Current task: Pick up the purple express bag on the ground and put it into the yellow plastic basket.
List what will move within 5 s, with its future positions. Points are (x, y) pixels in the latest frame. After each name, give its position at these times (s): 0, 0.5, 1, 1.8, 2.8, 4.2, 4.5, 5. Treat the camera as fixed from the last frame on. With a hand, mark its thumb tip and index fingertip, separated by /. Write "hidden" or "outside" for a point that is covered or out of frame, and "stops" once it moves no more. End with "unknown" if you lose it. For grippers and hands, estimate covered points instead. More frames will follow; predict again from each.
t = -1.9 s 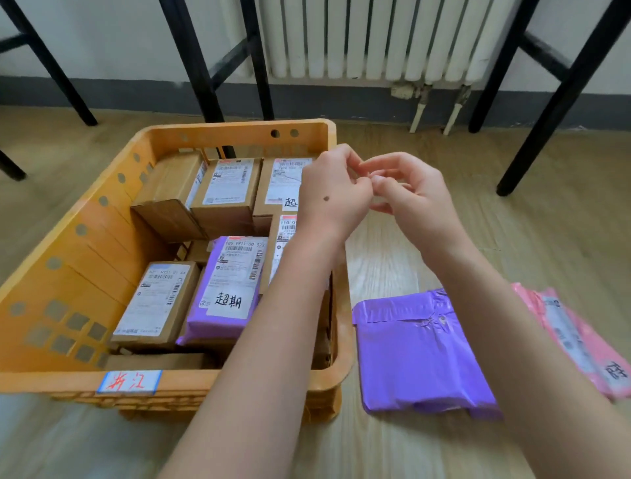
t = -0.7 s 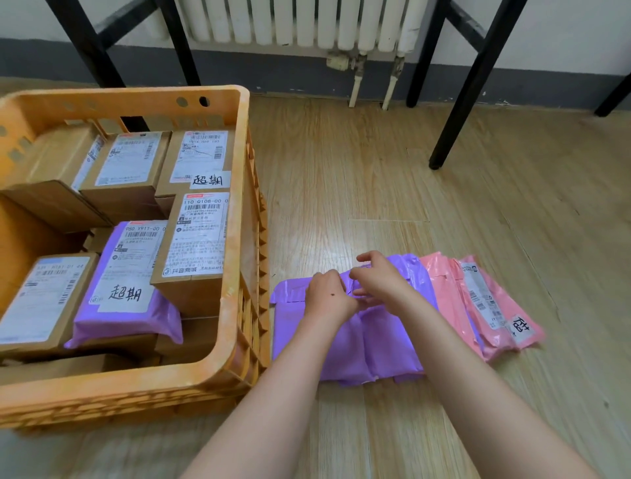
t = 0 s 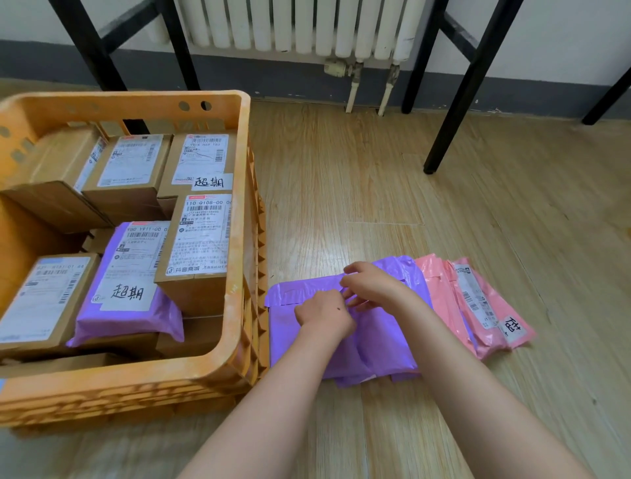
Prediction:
purple express bag with yellow-marked label: (317, 334) (355, 232) (135, 56) outside outside (131, 272) stops
purple express bag with red handwriting: (392, 328) (392, 328) (392, 328) (392, 328) (392, 328) (392, 328) (392, 328) (369, 311)
left hand: (343, 311)/(333, 302) (353, 198)/(356, 208) (209, 150)/(223, 157) outside (11, 314)/(57, 300) (373, 272)/(377, 268) (359, 318)/(349, 301) (363, 319)/(336, 309)
right hand: (344, 282)/(342, 271) (391, 170)/(388, 157) (353, 150)/(354, 152) (61, 222)/(79, 215) (86, 280)/(80, 273) (398, 290)/(391, 270) (398, 325)/(405, 298) (382, 326)/(399, 308)

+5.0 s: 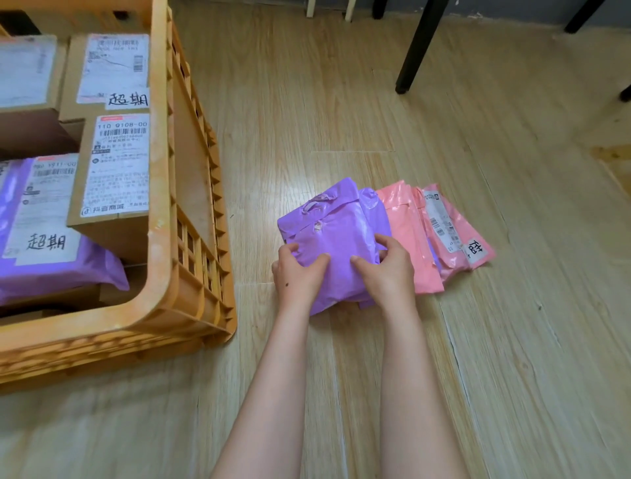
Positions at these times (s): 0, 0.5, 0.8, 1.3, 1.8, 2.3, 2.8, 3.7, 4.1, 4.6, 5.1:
purple express bag with red handwriting: (333, 243) (321, 147) (311, 133) outside outside outside outside stops
small purple express bag with white label: hidden (308, 258) (308, 258) (308, 258) (308, 258) (308, 258) (308, 258) (308, 258) (308, 258) (308, 258) (322, 226)
left hand: (329, 253)/(302, 244) (315, 164)/(319, 180) (276, 156)/(289, 156) (114, 30)/(120, 16) outside outside outside (141, 56)/(154, 44) (311, 162)/(319, 139) (330, 254)/(329, 249) (356, 192)/(333, 207)
right hand: (348, 257)/(366, 239) (298, 225)/(286, 197) (370, 183)/(384, 149) (318, 90)/(313, 58) outside/(14, 77) outside outside (160, 105)/(131, 77) (307, 195)/(300, 172) (353, 249)/(387, 233) (348, 212)/(334, 215)

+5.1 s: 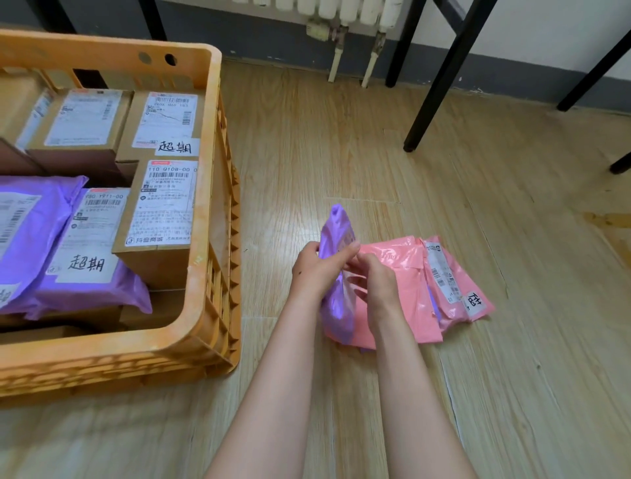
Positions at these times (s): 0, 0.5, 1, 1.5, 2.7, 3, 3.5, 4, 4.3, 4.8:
small purple express bag with white label: (337, 275) (340, 252) (362, 196) (299, 85) outside outside (9, 242) (12, 244) outside outside
left hand: (364, 241)/(342, 252) (319, 243)/(321, 236) (334, 179)/(333, 173) (248, 48)/(228, 66) outside outside (12, 282)/(10, 204) (24, 285)/(10, 208) (23, 250)/(21, 208) (62, 148)/(64, 153)
right hand: (355, 258)/(343, 259) (369, 253)/(379, 239) (394, 220)/(381, 221) (369, 110)/(356, 116) outside/(32, 171) outside/(35, 179) outside/(37, 196) (5, 297)/(41, 203) (25, 263)/(47, 191) (88, 158)/(83, 151)

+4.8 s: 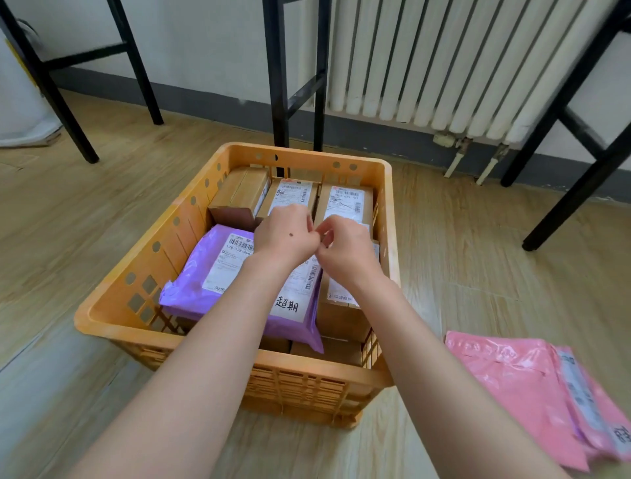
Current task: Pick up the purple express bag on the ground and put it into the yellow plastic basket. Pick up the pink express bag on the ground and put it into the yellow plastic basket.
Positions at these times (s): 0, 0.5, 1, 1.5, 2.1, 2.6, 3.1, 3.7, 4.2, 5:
pink express bag with red handwriting: (518, 390) (518, 390) (518, 390) (518, 390) (507, 389) (479, 338) (505, 285) (493, 206) (364, 208) (244, 265)
left hand: (310, 230)/(310, 233) (433, 230)/(429, 232) (509, 296)/(505, 297) (497, 370)/(497, 369) (531, 391)/(495, 370) (476, 330)/(475, 338) (487, 279)/(490, 277) (441, 194)/(436, 181) (317, 183)/(304, 173) (240, 276)/(216, 239)
right hand: (323, 238)/(318, 232) (436, 242)/(434, 239) (521, 311)/(517, 304) (545, 394)/(538, 373) (530, 392)/(528, 380) (482, 336)/(484, 325) (502, 307)/(517, 313) (533, 240)/(540, 234) (409, 215)/(424, 203) (272, 292)/(279, 271)

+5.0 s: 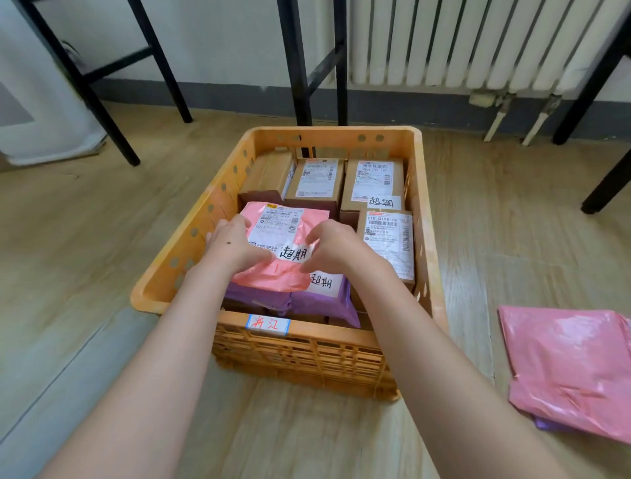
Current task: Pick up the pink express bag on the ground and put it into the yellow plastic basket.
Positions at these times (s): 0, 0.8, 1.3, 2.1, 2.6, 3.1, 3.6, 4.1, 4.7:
pink express bag with red handwriting: (276, 245) (264, 251) (266, 257) (263, 261) (273, 246) stops
pink express bag with white label: (570, 367) (570, 367) (570, 367) (570, 367) (570, 367) (570, 367) (570, 367) (625, 363) (563, 322)
left hand: (272, 255)/(248, 222) (286, 278)/(267, 234) (281, 289)/(266, 227) (260, 288)/(268, 229) (371, 197)/(369, 194) (572, 245)/(575, 249) (565, 362)/(573, 358) outside/(582, 339) (504, 309)/(513, 307)
right hand: (304, 268)/(310, 248) (291, 291)/(290, 249) (285, 284)/(269, 215) (281, 288)/(271, 224) (388, 227)/(364, 190) (590, 292)/(572, 261) outside (596, 358)/(586, 350) (584, 343)/(569, 338)

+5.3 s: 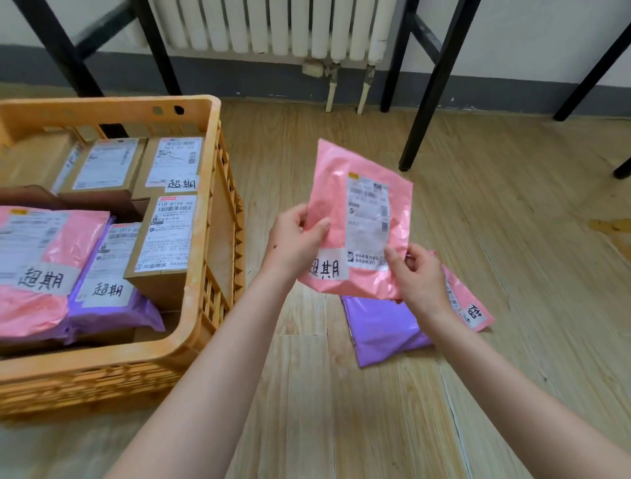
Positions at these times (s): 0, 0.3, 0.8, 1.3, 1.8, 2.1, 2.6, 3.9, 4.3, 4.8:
pink express bag with white label: (357, 221) (338, 142) (143, 120) (79, 205) (81, 253) (77, 250) (83, 257) stops
left hand: (327, 221)/(331, 220) (301, 127)/(291, 124) (85, 126)/(70, 118) outside (7, 255)/(5, 239) outside/(13, 238) (64, 266)/(66, 207) (240, 206)/(234, 208) (367, 257)/(364, 258) (385, 311)/(368, 287)
right hand: (385, 248)/(391, 265) (371, 179)/(370, 192) (187, 130)/(204, 147) (110, 211)/(140, 216) (99, 239)/(137, 227) (95, 267)/(113, 231) (91, 313)/(95, 209) (282, 225)/(279, 197) (382, 285)/(370, 266) (404, 307)/(405, 273)

